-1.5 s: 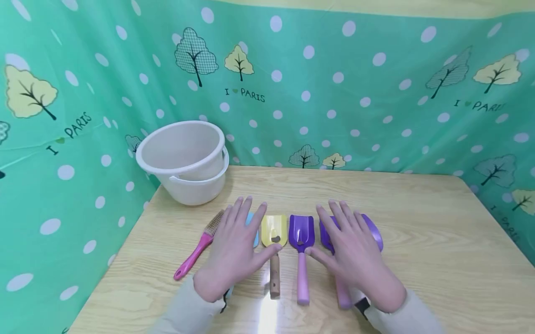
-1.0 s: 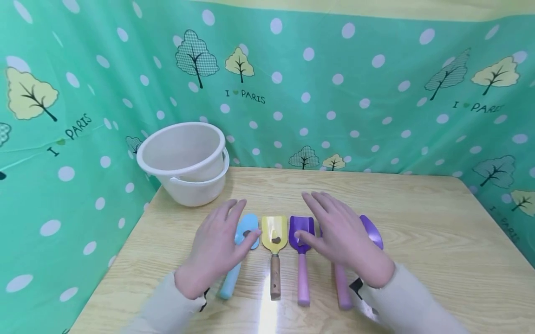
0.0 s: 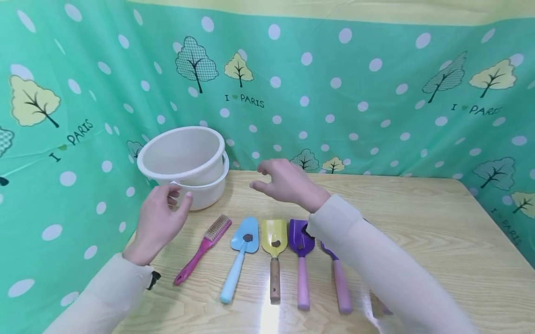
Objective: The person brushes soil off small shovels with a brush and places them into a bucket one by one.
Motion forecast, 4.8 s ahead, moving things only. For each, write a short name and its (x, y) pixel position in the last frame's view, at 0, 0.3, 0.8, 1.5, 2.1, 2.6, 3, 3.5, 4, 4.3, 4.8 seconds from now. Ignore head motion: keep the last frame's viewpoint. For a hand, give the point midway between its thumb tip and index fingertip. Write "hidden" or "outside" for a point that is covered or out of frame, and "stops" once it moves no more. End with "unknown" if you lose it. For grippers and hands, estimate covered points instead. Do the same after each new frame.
white plastic bucket: (186, 169) (186, 169) (186, 169) (186, 169) (184, 168) (188, 170) (192, 170) (201, 171) (209, 171) (214, 172) (226, 171)
left hand: (180, 193) (168, 188) (153, 185) (147, 175) (148, 173) (153, 174) (159, 175) (169, 176) (176, 176) (182, 176) (195, 178)
right hand: (250, 179) (236, 168) (217, 157) (209, 159) (205, 161) (209, 162) (214, 165) (223, 165) (232, 167) (237, 168) (249, 169)

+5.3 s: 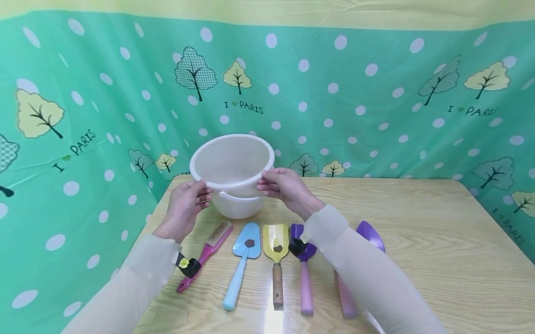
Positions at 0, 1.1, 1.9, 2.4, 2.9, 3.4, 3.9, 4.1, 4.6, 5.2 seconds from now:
white plastic bucket: (234, 176) (251, 178) (267, 177) (276, 178) (286, 178) (293, 178) (300, 178) stops
left hand: (203, 183) (221, 184) (238, 184) (248, 183) (258, 183) (266, 183) (273, 183) (275, 182) (276, 183) (264, 201)
right hand: (257, 175) (276, 177) (295, 178) (304, 179) (315, 179) (324, 179) (331, 180) (333, 180) (335, 180) (347, 194)

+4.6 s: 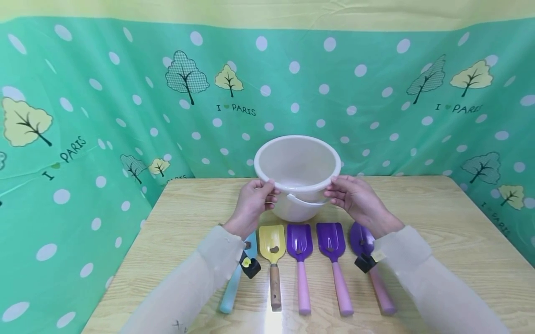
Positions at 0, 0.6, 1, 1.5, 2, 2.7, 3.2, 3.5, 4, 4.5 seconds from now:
left hand: (270, 184) (258, 202) (247, 215) (233, 228) (217, 241) (200, 256) (197, 265) (197, 271) (195, 275) (191, 275)
right hand: (328, 180) (340, 193) (346, 207) (354, 219) (362, 234) (371, 258) (377, 272) (373, 280) (373, 281) (382, 279)

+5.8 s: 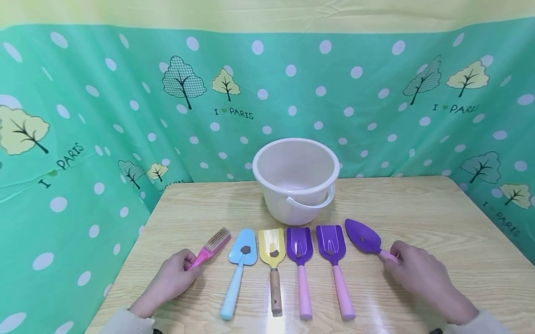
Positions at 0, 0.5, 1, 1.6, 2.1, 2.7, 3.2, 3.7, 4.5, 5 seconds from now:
pink brush: (205, 254) (207, 253) (224, 255) (256, 254) (281, 251) (301, 246) (320, 244) (336, 236) (349, 234) (348, 235)
pointed purple shovel with pink handle: (382, 253) (382, 246) (381, 243) (379, 237) (378, 237) (377, 236) (376, 233) (377, 232) (378, 236) (381, 238)
left hand: (193, 271) (194, 269) (213, 271) (243, 266) (265, 264) (289, 256) (308, 253) (326, 243) (344, 239) (342, 239)
right hand: (385, 262) (387, 256) (386, 253) (385, 247) (384, 247) (384, 246) (383, 244) (384, 241) (386, 245) (389, 248)

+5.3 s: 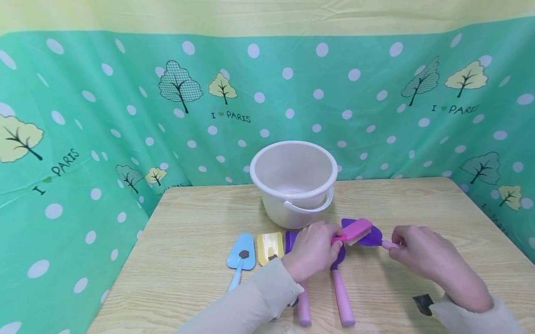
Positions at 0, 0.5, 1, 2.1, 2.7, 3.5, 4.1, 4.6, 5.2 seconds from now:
pink brush: (346, 236) (342, 232) (337, 227) (344, 233) (334, 226) (332, 224) (341, 225) (349, 226) (346, 222)
pointed purple shovel with pink handle: (383, 243) (387, 247) (393, 246) (385, 244) (388, 243) (385, 239) (384, 233) (377, 234) (376, 232)
left hand: (340, 240) (337, 237) (332, 233) (336, 241) (328, 234) (325, 232) (333, 236) stops
right hand: (391, 254) (397, 257) (402, 257) (394, 254) (398, 253) (396, 250) (389, 244) (381, 241) (384, 239)

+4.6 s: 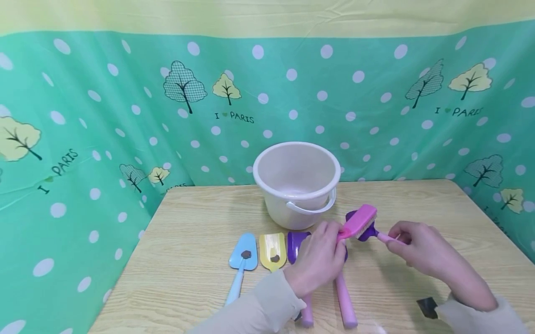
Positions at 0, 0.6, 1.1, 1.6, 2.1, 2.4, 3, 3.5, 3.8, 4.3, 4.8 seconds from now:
pink brush: (352, 227) (349, 224) (336, 221) (349, 220) (351, 224) (344, 223) (338, 221) (335, 224) (333, 229) (320, 238) (301, 238)
pointed purple shovel with pink handle: (380, 236) (379, 234) (385, 235) (381, 236) (380, 236) (382, 236) (392, 233) (394, 231) (392, 230) (387, 229) (381, 229)
left hand: (343, 238) (339, 239) (328, 237) (339, 236) (341, 241) (336, 239) (330, 237) (327, 238) (324, 240) (310, 247) (291, 247)
right hand: (384, 243) (387, 241) (391, 242) (389, 244) (388, 243) (389, 242) (400, 241) (402, 238) (398, 237) (392, 237) (386, 234)

